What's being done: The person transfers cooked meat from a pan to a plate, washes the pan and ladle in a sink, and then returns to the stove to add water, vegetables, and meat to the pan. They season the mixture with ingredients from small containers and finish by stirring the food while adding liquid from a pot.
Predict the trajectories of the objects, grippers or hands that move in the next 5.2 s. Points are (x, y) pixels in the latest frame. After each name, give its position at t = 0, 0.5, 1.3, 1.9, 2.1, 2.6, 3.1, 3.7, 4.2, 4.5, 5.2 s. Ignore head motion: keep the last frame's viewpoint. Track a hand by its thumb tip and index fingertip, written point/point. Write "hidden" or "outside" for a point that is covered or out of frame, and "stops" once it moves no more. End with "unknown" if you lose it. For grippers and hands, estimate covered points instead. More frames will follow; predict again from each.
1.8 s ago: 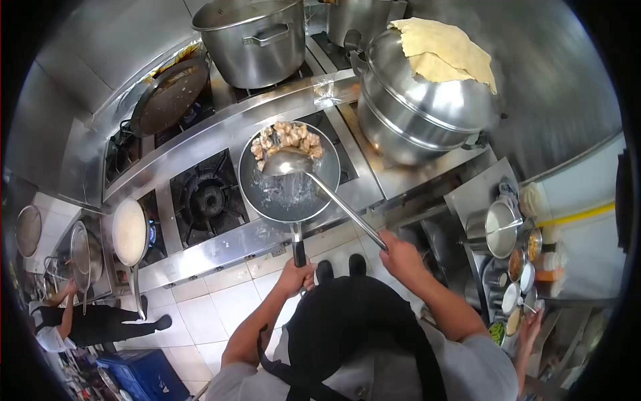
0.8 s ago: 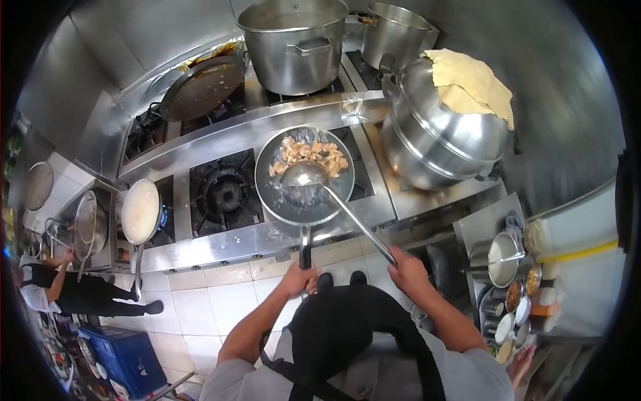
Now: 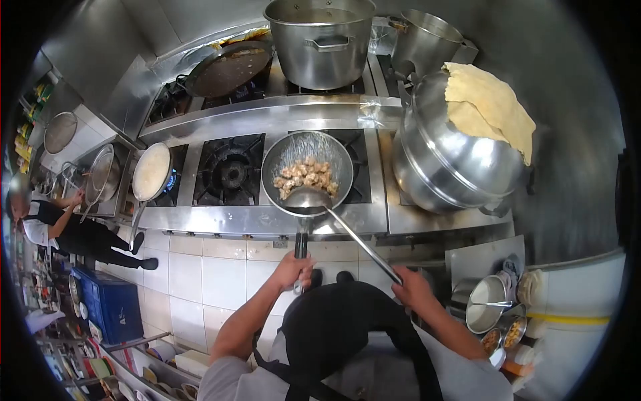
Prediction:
dark frying pan with black handle: (307, 173) (299, 183) (150, 307) (126, 328) (130, 330) (131, 345) (137, 377) (141, 375) (134, 368) (127, 360) (128, 350)
steel ladle with wooden handle: (351, 233) (345, 228) (175, 277) (142, 283) (146, 296) (131, 331) (116, 366) (115, 381) (101, 358) (114, 334) (119, 332)
cooked meat pieces: (306, 176) (311, 183) (170, 295) (146, 322) (143, 329) (135, 355) (126, 383) (121, 392) (129, 393) stops
left hand: (315, 261)/(305, 263) (319, 269)/(312, 271) (203, 350)/(202, 355) (164, 334)/(166, 340) (162, 329)/(164, 335) (164, 353)/(167, 358) (167, 385)/(171, 389) (169, 377)/(172, 381) (158, 368)/(161, 372) (150, 363)/(152, 367) (149, 353)/(151, 358)
right hand: (395, 287)/(393, 271) (396, 284)/(394, 272) (224, 281)/(221, 273) (155, 268)/(152, 265) (158, 285)/(159, 283) (130, 314)/(133, 317) (110, 350)/(114, 352) (119, 376)/(120, 374) (102, 339)/(101, 339) (108, 310)/(107, 311) (113, 314)/(118, 318)

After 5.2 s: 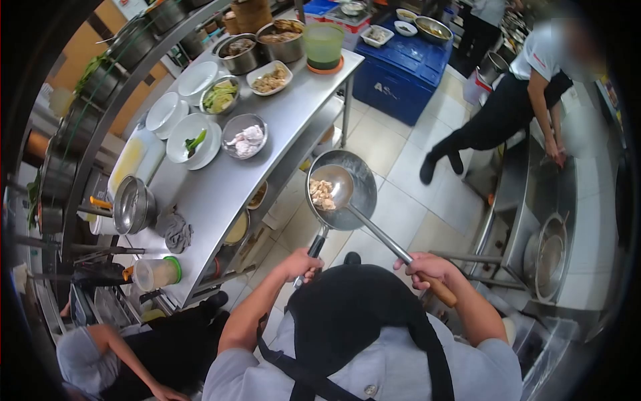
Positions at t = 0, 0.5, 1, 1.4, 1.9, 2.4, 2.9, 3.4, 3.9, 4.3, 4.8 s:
dark frying pan with black handle: (343, 190) (325, 196) (294, 211) (295, 209) (353, 175) (347, 203) (343, 240) (337, 226) (337, 224) (340, 221) (347, 219)
steel ladle with wooden handle: (379, 235) (318, 118) (286, 95) (322, 157) (374, 213) (372, 221) (360, 251) (352, 242) (351, 240) (352, 237) (360, 236)
left hand: (323, 264)/(315, 263) (310, 271)/(300, 275) (283, 283)/(277, 285) (279, 276)/(274, 280) (348, 238)/(336, 246) (356, 252)/(345, 258) (146, 276)/(144, 275) (157, 290)/(156, 285) (163, 287)/(161, 283) (150, 284)/(151, 286) (137, 282)/(138, 280)
right hand: (410, 273)/(400, 268) (337, 147)/(336, 148) (306, 131)/(310, 124) (338, 212)/(338, 204) (375, 245)/(373, 244) (368, 227)/(364, 227) (359, 257)/(356, 259) (347, 256)/(345, 254) (346, 251)/(343, 249) (350, 244)/(348, 242) (358, 240)/(355, 240)

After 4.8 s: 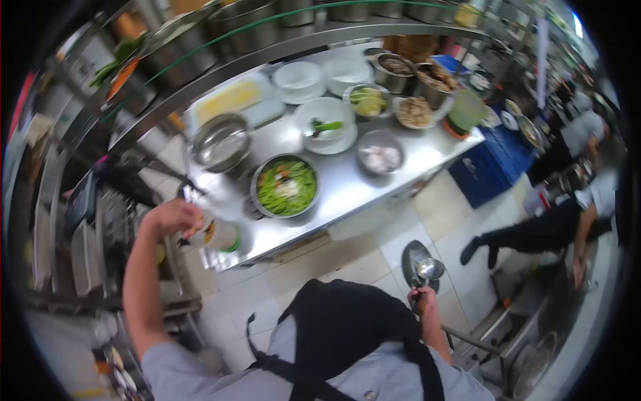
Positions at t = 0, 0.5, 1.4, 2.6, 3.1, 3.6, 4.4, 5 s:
dark frying pan with black handle: (420, 267) (433, 279) (453, 264) (445, 261) (428, 249) (410, 246) (440, 245) (456, 269)
steel ladle with wooden handle: (423, 286) (437, 293) (466, 272) (459, 266) (446, 249) (423, 252) (457, 250) (469, 275)
left hand: (199, 225)/(200, 224) (357, 216)/(357, 217) (414, 94)/(412, 94) (428, 105)/(427, 99) (199, 207)/(198, 208) (212, 229)/(210, 227) (357, 97)/(351, 98) (424, 89)/(419, 89)
right hand: (420, 289)/(417, 287) (431, 296)/(429, 293) (457, 280)/(455, 280) (451, 281)/(450, 279) (438, 266)/(435, 265) (424, 271)/(421, 268) (455, 264)/(454, 262) (462, 285)/(459, 285)

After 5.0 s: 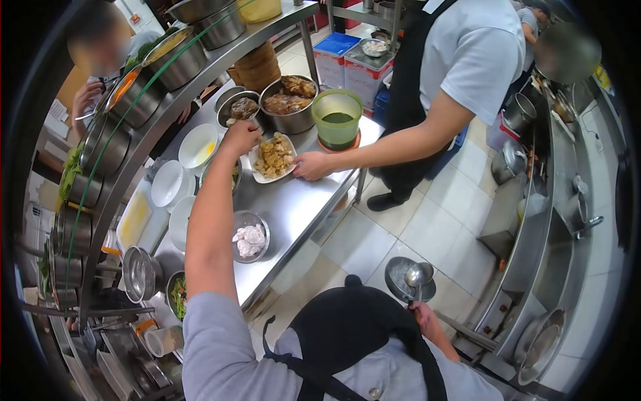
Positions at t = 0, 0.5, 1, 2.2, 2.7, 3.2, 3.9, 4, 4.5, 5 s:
dark frying pan with black handle: (410, 280) (422, 269) (512, 216) (542, 255) stops
steel ladle with wooden handle: (419, 293) (436, 287) (527, 251) (555, 246) (571, 228) (565, 242) (569, 224) (566, 226) (563, 242) (557, 243)
blue sponge: hidden hidden hidden (576, 207) (576, 207) (573, 223) (567, 248) (555, 260) (551, 265) (545, 265)
left hand: (259, 135)/(256, 137) (316, 184)/(316, 175) (508, 193)/(511, 190) (586, 230)/(588, 230) (563, 235)/(567, 233) (580, 212)/(578, 208) (569, 237)/(571, 241) (557, 247)/(559, 253) (555, 263)/(556, 264) (554, 260)/(555, 264)
right hand: (411, 308)/(409, 306) (425, 299)/(424, 298) (519, 262)/(513, 256) (553, 242)/(550, 243) (569, 224)/(566, 225) (562, 238)/(559, 240) (566, 213)/(564, 216) (564, 214)/(561, 216) (560, 228)/(556, 229) (553, 229)/(551, 232)

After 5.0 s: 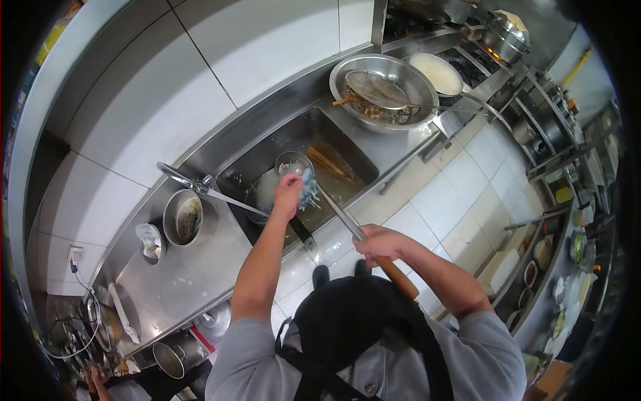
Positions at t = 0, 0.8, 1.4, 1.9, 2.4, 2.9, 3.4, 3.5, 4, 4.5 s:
steel ladle with wooden handle: (346, 220) (336, 241) (330, 231) (318, 210) (324, 207) (320, 217) (318, 203) (312, 210) (304, 231) (323, 211)
blue sponge: (306, 185) (273, 193) (260, 195) (182, 223) stops
left hand: (301, 184)/(301, 178) (269, 189)/(272, 187) (255, 198)/(254, 194) (205, 205)/(199, 198) (245, 182)/(237, 175) (250, 174)/(255, 179) (248, 176)/(257, 174) (239, 180)/(250, 175) (263, 202)/(262, 200) (257, 183)/(256, 171)
right hand: (358, 249)/(358, 245) (371, 266)/(368, 258) (369, 247)/(362, 241) (355, 212)/(351, 209) (358, 224)/(353, 216) (362, 232)/(359, 226) (352, 234)/(350, 227) (351, 236)/(349, 227) (324, 255)/(319, 250) (352, 240)/(351, 231)

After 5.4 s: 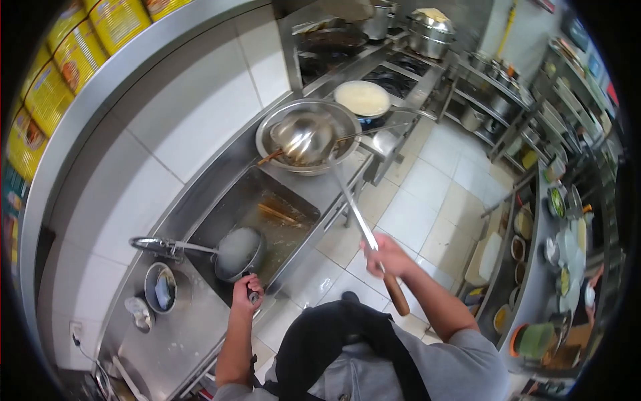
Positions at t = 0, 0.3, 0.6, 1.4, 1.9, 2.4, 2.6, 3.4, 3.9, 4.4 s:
dark frying pan with black handle: (240, 254) (231, 262) (211, 261) (209, 280) (210, 273) stops
steel ladle with wooden handle: (356, 213) (360, 157) (353, 152) (313, 164) stops
blue sponge: (162, 291) (162, 291) (162, 291) (150, 283) (260, 256) hidden hidden hidden hidden (261, 271)
left hand: (251, 275)/(250, 277) (256, 297)/(251, 301) (253, 312)/(248, 312) (251, 327)/(250, 329) (259, 316)/(256, 319) (267, 314)/(262, 315) stops
right hand: (368, 257)/(363, 250) (359, 173)/(356, 172) (359, 164)/(359, 159) (158, 291)/(156, 287) (252, 257)/(253, 255) (237, 285)/(233, 282) (254, 260)/(248, 256) (226, 266)/(226, 267) (237, 258)/(236, 258) (258, 268)/(258, 268)

